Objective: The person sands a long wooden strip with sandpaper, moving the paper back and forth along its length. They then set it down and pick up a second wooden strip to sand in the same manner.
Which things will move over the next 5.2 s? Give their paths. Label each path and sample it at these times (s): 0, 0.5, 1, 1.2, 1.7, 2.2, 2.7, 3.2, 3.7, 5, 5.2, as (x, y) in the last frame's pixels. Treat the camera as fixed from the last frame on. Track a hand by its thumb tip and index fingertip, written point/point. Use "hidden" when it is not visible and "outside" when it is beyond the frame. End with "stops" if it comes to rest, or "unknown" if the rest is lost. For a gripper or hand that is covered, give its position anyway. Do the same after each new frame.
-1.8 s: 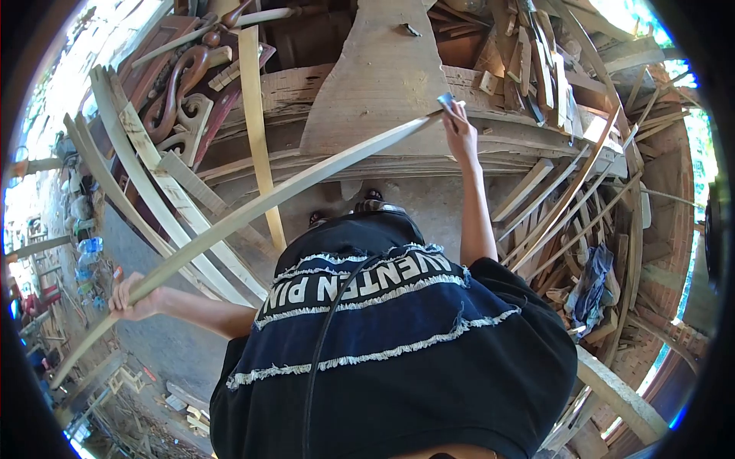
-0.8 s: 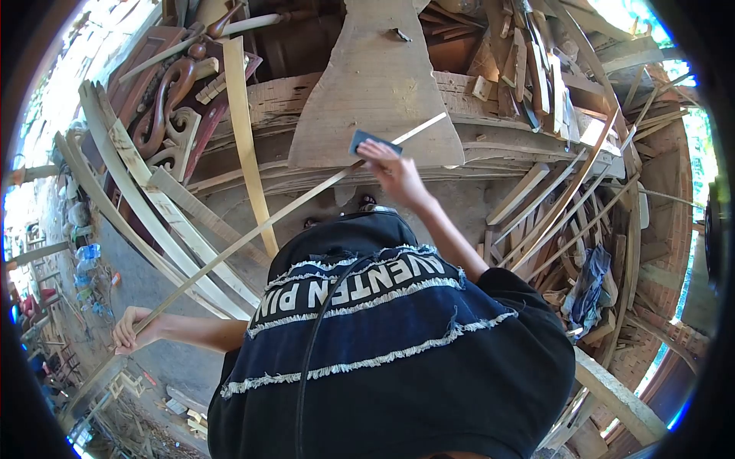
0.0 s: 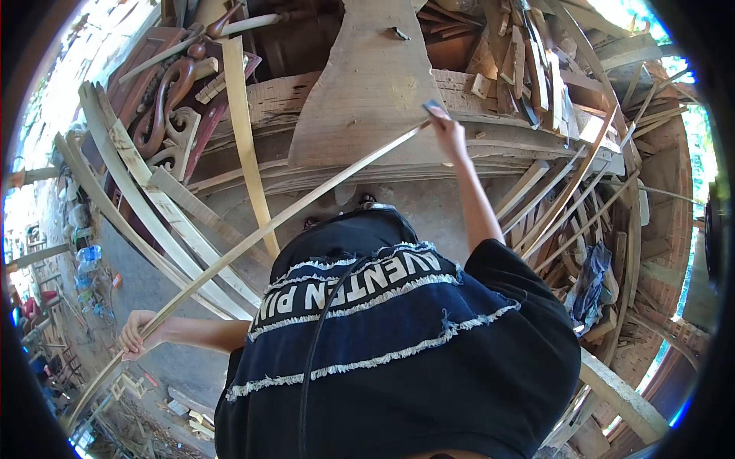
long yellowish wooden strip: (262, 232) (259, 241) (260, 243) (256, 243) (265, 231) (267, 227) (267, 226) (230, 295) (160, 350) (135, 384) (131, 333)
dark sandpaper piece: (433, 109) (422, 118) (385, 127) (443, 104) (444, 105) (447, 110) (404, 113) (423, 135) (367, 123) (269, 181) (269, 184)
left hand: (123, 359)/(127, 351) (127, 371)/(131, 363) (128, 372)/(133, 366) (122, 368)/(129, 363) (118, 362)/(127, 355) (115, 361)/(123, 355) (114, 357)/(123, 352) (99, 423)/(106, 419) (100, 447)/(105, 441) (153, 369)/(155, 367) (171, 325)/(174, 326)
right hand: (429, 119)/(428, 113) (422, 130)/(419, 123) (390, 143)/(386, 130) (436, 112)/(436, 109) (436, 119)/(434, 115) (431, 126)/(430, 116) (408, 129)/(403, 117) (431, 129)/(425, 146) (370, 116)/(381, 138) (272, 183)/(284, 182) (272, 185)/(287, 184)

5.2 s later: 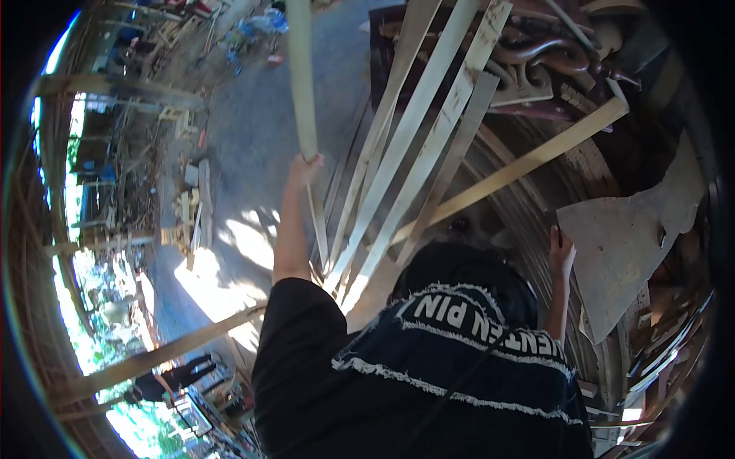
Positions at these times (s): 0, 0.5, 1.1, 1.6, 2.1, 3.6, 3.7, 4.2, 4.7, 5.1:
long yellowish wooden strip: (305, 126) (367, 78) (370, 97) (379, 77) stops
dark sandpaper piece: (551, 220) (545, 230) (532, 226) (535, 235) (546, 259) (581, 435) (580, 440) (586, 455) (599, 441) (593, 452)
long pale curved wooden strip: (580, 442) (580, 442) (580, 442) (580, 442) (580, 442) (580, 442) (580, 442) (580, 442) (607, 440) (601, 452)
left hand: (320, 157)/(318, 161) (356, 143)/(353, 150) (360, 131)/(368, 146) (364, 127)/(364, 126) (370, 134)/(359, 136) (623, 400)/(627, 399) (624, 407)/(628, 405) (604, 427)/(608, 423) (602, 425)/(604, 422) (600, 430)/(600, 428)
right hand: (556, 226)/(557, 237) (546, 235)/(547, 247) (533, 231)/(536, 243) (537, 241)/(539, 254) (544, 262)/(543, 270) (579, 435)/(578, 433) (577, 442)/(576, 439) (586, 455)/(584, 452) (600, 434)/(600, 444) (591, 448)/(594, 455)

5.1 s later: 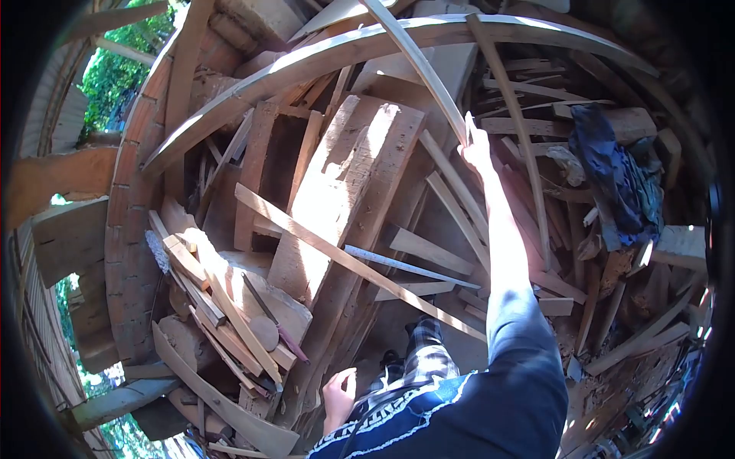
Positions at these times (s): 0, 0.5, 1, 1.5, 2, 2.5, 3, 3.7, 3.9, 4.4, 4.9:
dark sandpaper piece: (469, 126) (622, 287) outside outside outside outside outside (350, 440) (338, 447) outside (245, 414)
long pale curved wooden strip: (450, 109) outside outside outside outside outside outside outside outside outside outside
left hand: (352, 376)/(353, 370) (348, 401)/(348, 393) (348, 446)/(350, 441) outside outside outside outside outside outside outside outside
right hand: (463, 147)/(471, 114) (586, 298)/(590, 276) outside outside outside outside outside (345, 436)/(341, 435) (331, 444)/(332, 443) outside (230, 414)/(242, 406)

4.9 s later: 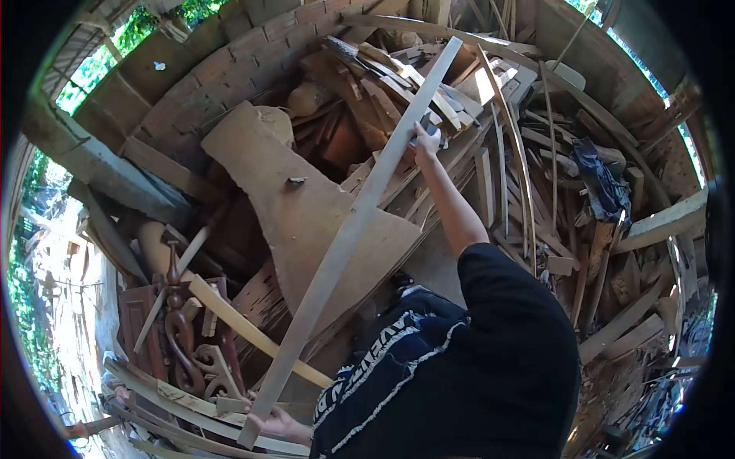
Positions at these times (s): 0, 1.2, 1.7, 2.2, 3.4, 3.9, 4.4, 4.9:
dark sandpaper piece: (430, 129) (339, 226) (241, 371) (248, 359) (316, 256) (301, 277) (289, 305) (298, 285)
long pale curved wooden strip: (362, 212) (292, 303) (274, 317) (286, 298) (321, 254) (329, 248) stops
left hand: (247, 417)/(244, 405) (222, 387)/(239, 359) (221, 375)/(239, 357) (215, 377)/(235, 358) (228, 373)/(239, 364) (243, 371)/(242, 367) stops
right hand: (415, 120)/(431, 120) (331, 235)/(329, 219) (259, 379)/(241, 374) (265, 368)/(246, 362) (328, 271)/(314, 260) (319, 284)/(303, 277) (311, 308)/(292, 300) (318, 292)/(301, 285)

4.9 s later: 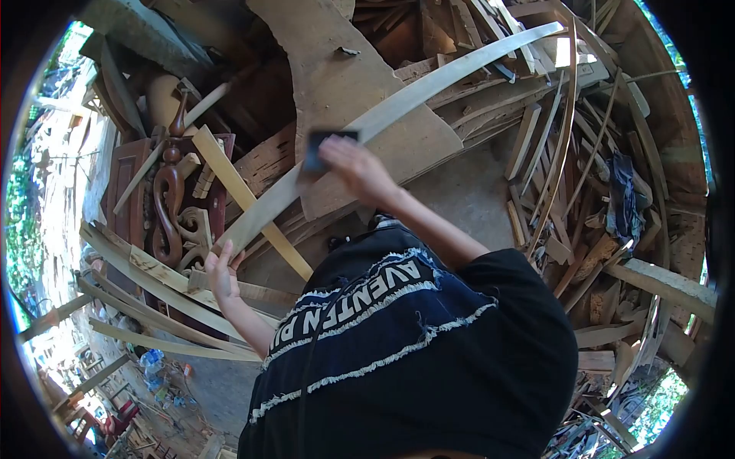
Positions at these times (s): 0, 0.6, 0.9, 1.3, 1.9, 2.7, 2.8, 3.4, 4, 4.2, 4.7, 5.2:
dark sandpaper piece: (328, 149) (376, 110) (469, 62) (363, 123) (344, 143) (395, 85) (447, 70) (362, 117) (272, 183) (202, 275) (211, 249) (408, 83)
long pale curved wooden strip: (370, 123) (402, 103) (395, 115) (395, 112) (382, 129) (343, 148) (340, 153) (321, 176) (309, 179) (291, 193) (305, 179) (340, 146)
left hand: (227, 243)/(225, 238) (226, 246)/(223, 243) (232, 251)/(229, 248) (231, 249)/(229, 247) (239, 254)/(236, 253) (235, 255)/(227, 251) (235, 253)/(228, 249) (239, 259)/(235, 255) (231, 257)/(228, 252) (222, 261)/(220, 258) (229, 256)/(222, 251) (220, 259)/(216, 255)
right hand: (349, 164)/(332, 149) (389, 125)/(376, 112) (461, 70)/(459, 64) (384, 131)/(367, 119) (361, 154)/(347, 139) (408, 102)/(399, 91) (440, 86)/(436, 80) (361, 139)/(353, 126) (286, 207)/(271, 194) (222, 287)/(204, 279) (228, 261)/(213, 250) (398, 99)/(394, 92)

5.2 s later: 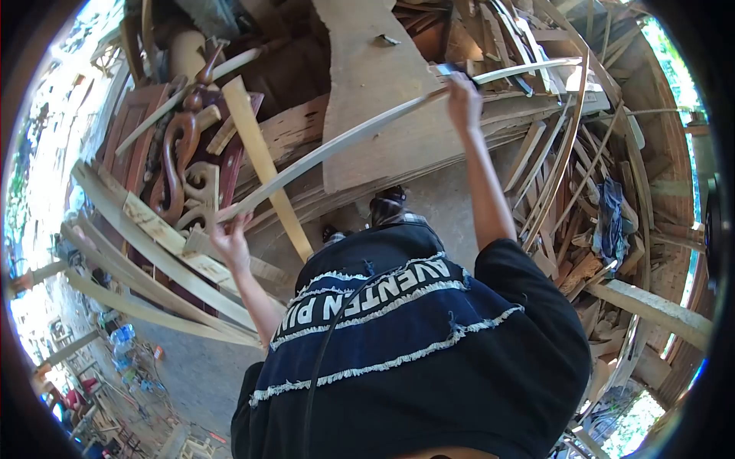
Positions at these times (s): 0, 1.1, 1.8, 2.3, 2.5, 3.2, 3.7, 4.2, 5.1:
dark sandpaper piece: (456, 75) (454, 70) (458, 67) (407, 77) (474, 63) (497, 65) (482, 64) (395, 90) (312, 110)
long pale curved wooden strip: (390, 115) (425, 99) (409, 79) (419, 86) (411, 95) (412, 97) (411, 97) (403, 100) (384, 101)
left hand: (239, 212)/(234, 207) (206, 201)/(219, 215) (204, 162)/(203, 159) (218, 177)/(214, 174) (225, 184)/(222, 180) (228, 190)/(224, 186) (229, 188)/(226, 184) (232, 186)/(227, 183) (232, 180)/(227, 176)
right hand: (444, 87)/(441, 79) (464, 86)/(457, 73) (459, 81)/(456, 70) (416, 89)/(411, 76) (477, 75)/(475, 66) (485, 71)/(487, 64) (477, 76)/(476, 72) (412, 105)/(400, 92) (319, 132)/(310, 117)

